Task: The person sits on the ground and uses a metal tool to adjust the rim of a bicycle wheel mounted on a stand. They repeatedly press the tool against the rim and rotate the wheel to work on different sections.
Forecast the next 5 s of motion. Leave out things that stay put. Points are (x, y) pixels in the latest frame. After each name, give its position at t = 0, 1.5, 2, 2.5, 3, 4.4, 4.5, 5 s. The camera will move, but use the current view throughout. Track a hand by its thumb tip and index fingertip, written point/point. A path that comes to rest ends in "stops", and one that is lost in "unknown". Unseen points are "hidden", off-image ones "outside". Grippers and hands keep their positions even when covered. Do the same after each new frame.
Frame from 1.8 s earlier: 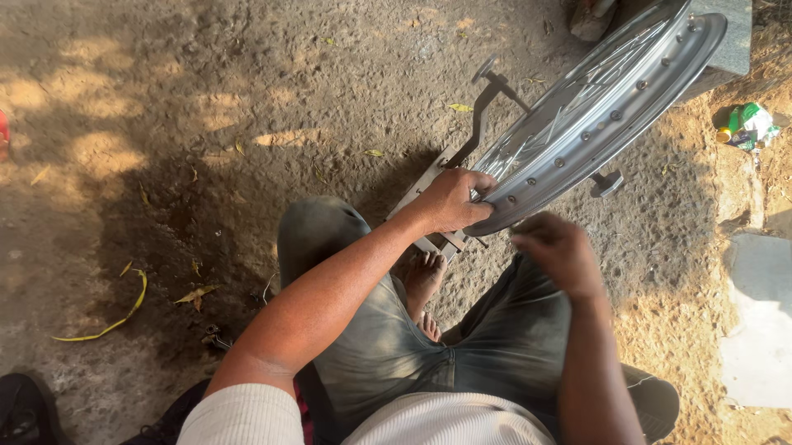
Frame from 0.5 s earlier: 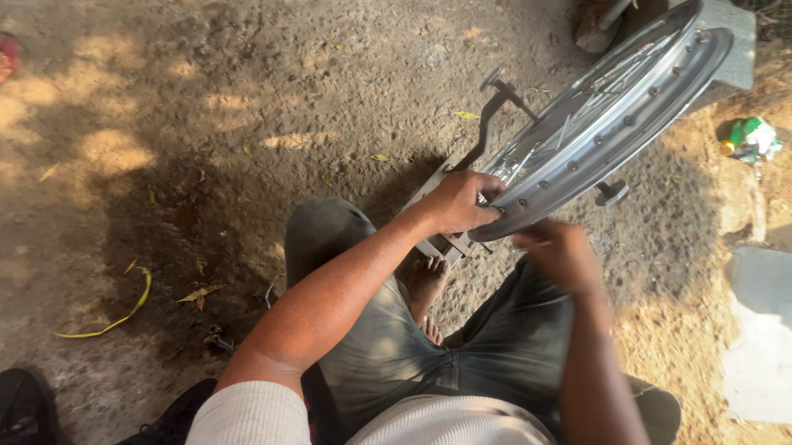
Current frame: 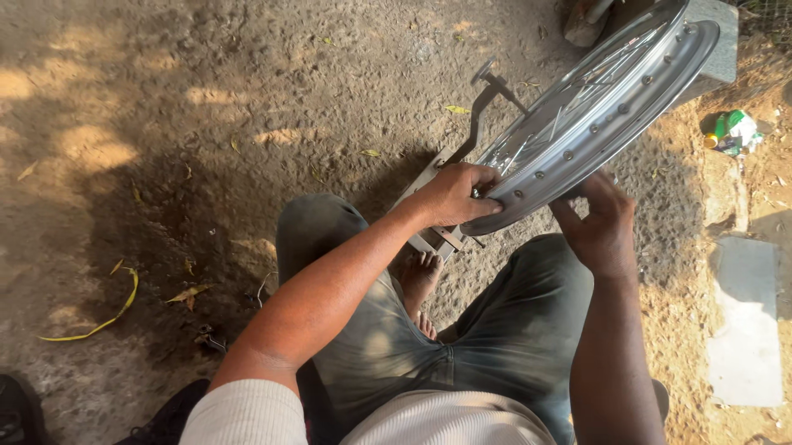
silver spoked wheel rim: (592, 121) (594, 121) (585, 128) (601, 121) (592, 121) (597, 118) (596, 121) (605, 106)
small metal spoke wrench: (574, 198) hidden (560, 217) hidden hidden hidden (556, 210) (534, 211)
right hand: (549, 201)/(555, 192) (548, 192)/(555, 178) (532, 209)/(540, 198) (504, 228)/(511, 229) (494, 225)/(495, 220) (507, 222)/(509, 220) (532, 203)/(538, 189) (515, 209)/(519, 207)

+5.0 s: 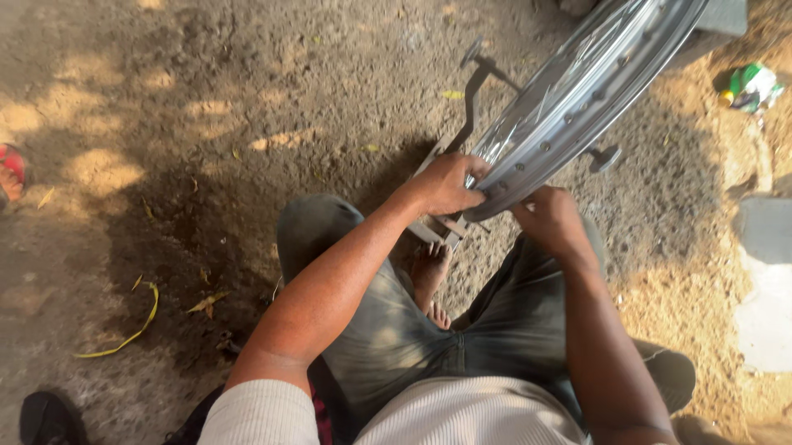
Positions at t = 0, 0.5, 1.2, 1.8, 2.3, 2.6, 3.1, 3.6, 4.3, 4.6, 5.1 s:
silver spoked wheel rim: (585, 95) (541, 115) (551, 111) (560, 120) (559, 113) (560, 112) (568, 106) (554, 111) (559, 103) stops
left hand: (478, 201)/(486, 183) (461, 198)/(471, 175) (456, 207)/(462, 188) (466, 212)/(471, 194) (463, 205)/(465, 192) (466, 207)/(468, 191) (472, 203)/(476, 177) (468, 207)/(473, 182) (461, 204)/(470, 179) (463, 205)/(469, 183) (458, 205)/(465, 185)
right hand: (509, 206)/(514, 204) (469, 210)/(467, 203) unknown

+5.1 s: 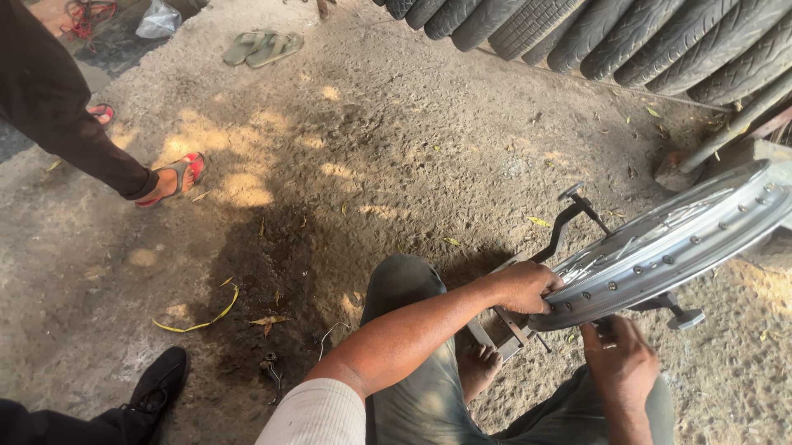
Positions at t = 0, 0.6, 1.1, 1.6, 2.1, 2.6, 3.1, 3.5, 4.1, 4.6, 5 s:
silver spoked wheel rim: (668, 247) (669, 247) (663, 256) (647, 252) (604, 226) (595, 212) (589, 216) (590, 218) (593, 225) (591, 226) (607, 227)
small metal spoke wrench: (605, 331) (579, 336) (593, 334) (649, 318) hidden hidden hidden hidden hidden hidden hidden
dark metal truing stand: (535, 260) (535, 260) (535, 260) (535, 260) (489, 260) (505, 239) (512, 236) (520, 240) (524, 258) (510, 255) (507, 260)
left hand: (544, 314)/(556, 298) (545, 311)/(557, 291) (544, 317)/(541, 297) (568, 313)/(548, 301) (563, 310)/(535, 306) (553, 252)/(536, 277) (536, 264)/(514, 264) (532, 262)/(517, 261) (540, 224)/(539, 225) (514, 219)/(520, 222) (529, 221)/(533, 221)
right hand: (586, 321)/(599, 323) (568, 330)/(577, 331) (591, 333)/(595, 330) (622, 303)/(631, 292) (595, 261)/(597, 250) (614, 248)/(612, 232) (604, 241)/(598, 235) (605, 240)/(597, 242) (594, 255)/(607, 236) (585, 255)/(585, 252) (572, 261)/(572, 256)

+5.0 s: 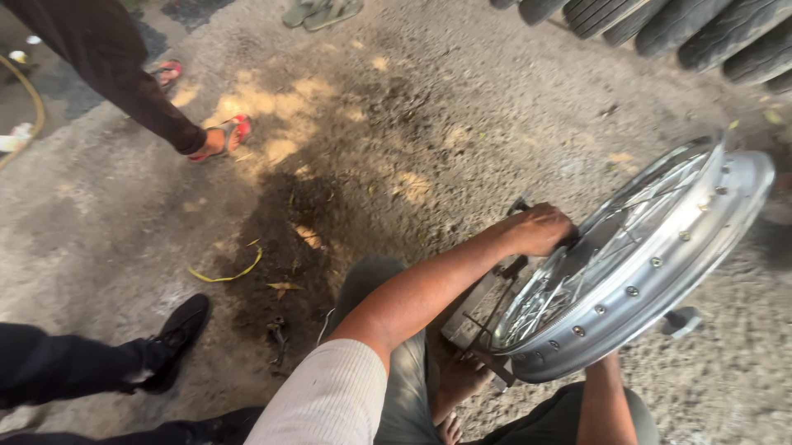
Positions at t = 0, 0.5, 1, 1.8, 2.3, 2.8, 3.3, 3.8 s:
silver spoked wheel rim: (637, 260) (633, 255) (639, 259) (630, 259) (622, 257) (613, 254) (604, 252) (613, 257)
dark metal truing stand: (507, 272) (504, 276) (505, 280) (499, 288) (526, 278) (509, 279) (519, 274) (521, 272)
left hand: (549, 235)/(553, 236) (556, 238)/(572, 237) (554, 251)/(572, 238) (552, 258)/(574, 240) unknown
right hand: (587, 288)/(591, 282) (587, 284)/(593, 277) (584, 289)/(593, 280) (577, 292)/(590, 281) (605, 283)/(618, 272) (604, 276)/(600, 269) (600, 280)/(608, 274) (612, 286)/(600, 276)

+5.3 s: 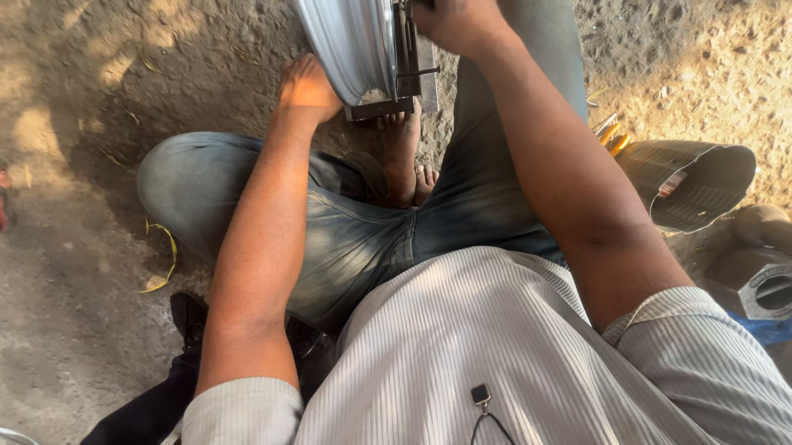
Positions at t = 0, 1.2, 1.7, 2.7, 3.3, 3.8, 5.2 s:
left hand: (352, 81)/(345, 70) (345, 103)/(333, 81) (358, 106)/(347, 86) (367, 98)/(355, 97) (363, 92)/(356, 88) (350, 84)/(347, 73) (374, 116)/(352, 97)
right hand: (417, 4)/(427, 4) (421, 76)/(413, 67) (419, 72)/(414, 62) (417, 71)/(413, 56) (417, 76)/(411, 67) (419, 72)/(415, 66) (414, 57)/(412, 32)

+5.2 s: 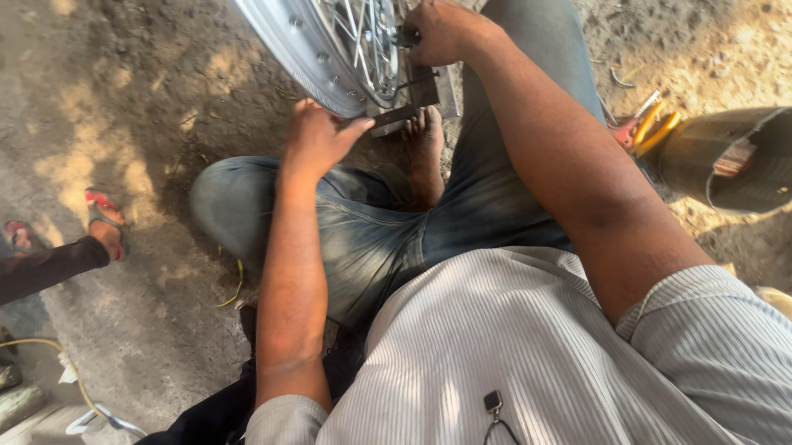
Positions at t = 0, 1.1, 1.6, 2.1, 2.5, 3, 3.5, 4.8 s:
silver spoked wheel rim: (328, 47) outside outside outside outside outside outside outside
small metal spoke wrench: hidden (346, 34) (345, 55) (355, 45) (362, 38) (356, 46) (351, 55) (349, 36)
left hand: (374, 120)/(353, 106) (235, 48)/(258, 36) (264, 67)/(296, 73) (255, 78)/(275, 50) (240, 74)/(267, 48) (260, 67)/(283, 50) (234, 50)/(271, 54) (254, 87)/(281, 45)
right hand: (413, 56)/(409, 31) (350, 31)/(354, 21) (334, 36)/(324, 28) outside outside/(398, 59) outside (358, 9)/(380, 57) (340, 28)/(358, 30)

